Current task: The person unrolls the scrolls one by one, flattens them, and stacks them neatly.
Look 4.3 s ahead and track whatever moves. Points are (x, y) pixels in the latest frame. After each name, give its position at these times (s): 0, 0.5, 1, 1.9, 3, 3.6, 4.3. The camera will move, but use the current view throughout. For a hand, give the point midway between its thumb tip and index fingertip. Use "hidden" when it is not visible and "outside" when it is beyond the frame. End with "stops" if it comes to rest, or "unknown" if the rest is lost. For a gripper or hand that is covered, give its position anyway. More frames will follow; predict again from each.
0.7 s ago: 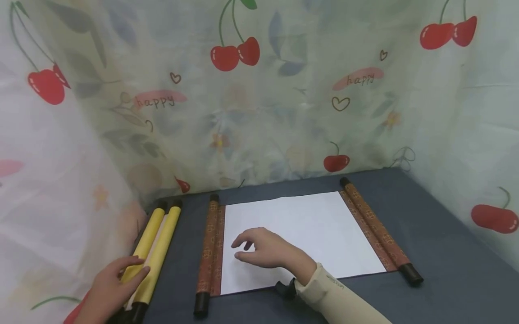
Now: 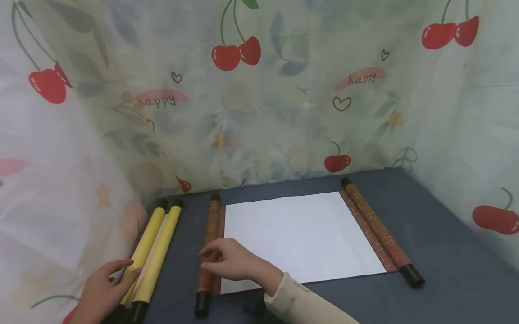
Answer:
yellow scroll with black end caps: (154, 253) (154, 253) (156, 250) (156, 249) (162, 249) (166, 245) (184, 228)
left hand: (144, 258) (140, 258) (140, 259) (143, 265) (155, 270) (159, 266) (179, 246)
right hand: (202, 257) (182, 266) (172, 271) (161, 281) (162, 275) (169, 267) (189, 250)

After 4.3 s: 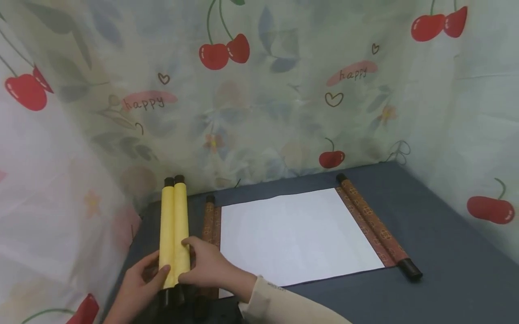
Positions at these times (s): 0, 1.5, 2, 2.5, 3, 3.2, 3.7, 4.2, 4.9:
yellow scroll with black end caps: (174, 234) (251, 214) (261, 207) (266, 204) (267, 205) (267, 204) (262, 207) (261, 208) (262, 211)
left hand: (173, 251) (249, 231) (258, 224) (262, 221) (263, 224) (263, 224) (254, 220) (255, 226) (251, 225)
right hand: (184, 256) (260, 238) (270, 229) (275, 223) (271, 218) (271, 218) (275, 219) (276, 217) (277, 223)

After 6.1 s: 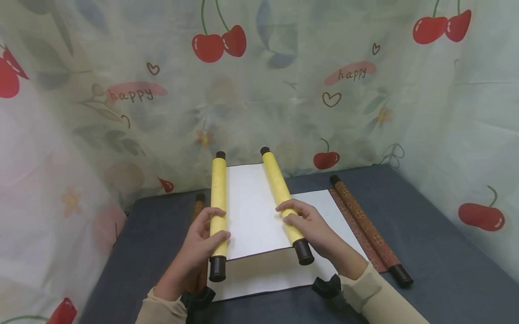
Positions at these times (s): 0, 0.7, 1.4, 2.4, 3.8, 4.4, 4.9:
left hand: (229, 220) (227, 221) (218, 215) (210, 210) (206, 212) (205, 209) (203, 209)
right hand: (281, 213) (282, 214) (293, 205) (303, 197) (312, 193) (318, 191) (318, 195)

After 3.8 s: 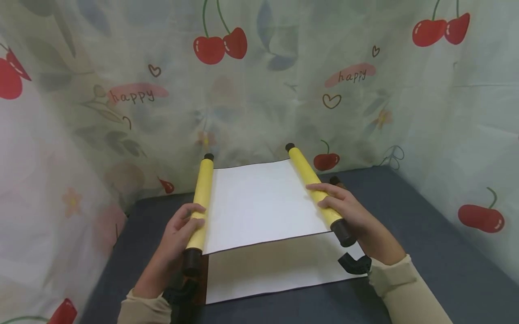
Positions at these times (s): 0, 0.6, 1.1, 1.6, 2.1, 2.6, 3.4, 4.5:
left hand: (207, 213) (205, 210) (204, 210) (200, 211) (202, 213) (195, 211) (195, 213) (184, 208)
right hand: (312, 194) (318, 192) (319, 196) (324, 192) (325, 196) (331, 192) (339, 190) (346, 183)

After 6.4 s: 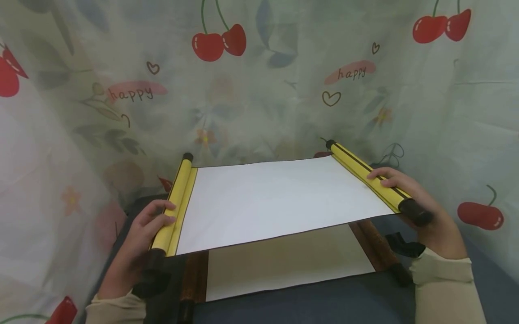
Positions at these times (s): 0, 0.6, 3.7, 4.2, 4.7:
yellow scroll with black end caps: (273, 196) (278, 194) (288, 203) (290, 207) (291, 208)
left hand: (178, 208) (178, 208) (196, 215) (202, 219) (205, 221)

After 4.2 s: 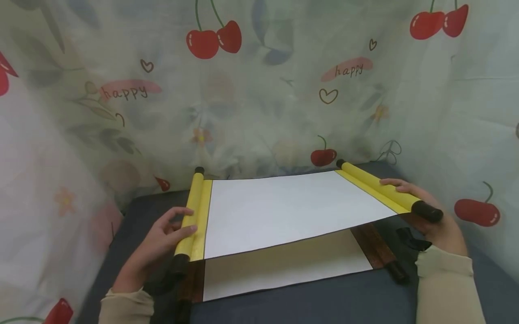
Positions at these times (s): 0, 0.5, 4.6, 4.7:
yellow scroll with black end caps: (287, 206) (288, 207) (289, 219) (289, 220)
left hand: (198, 219) (201, 221) (207, 235) (207, 235)

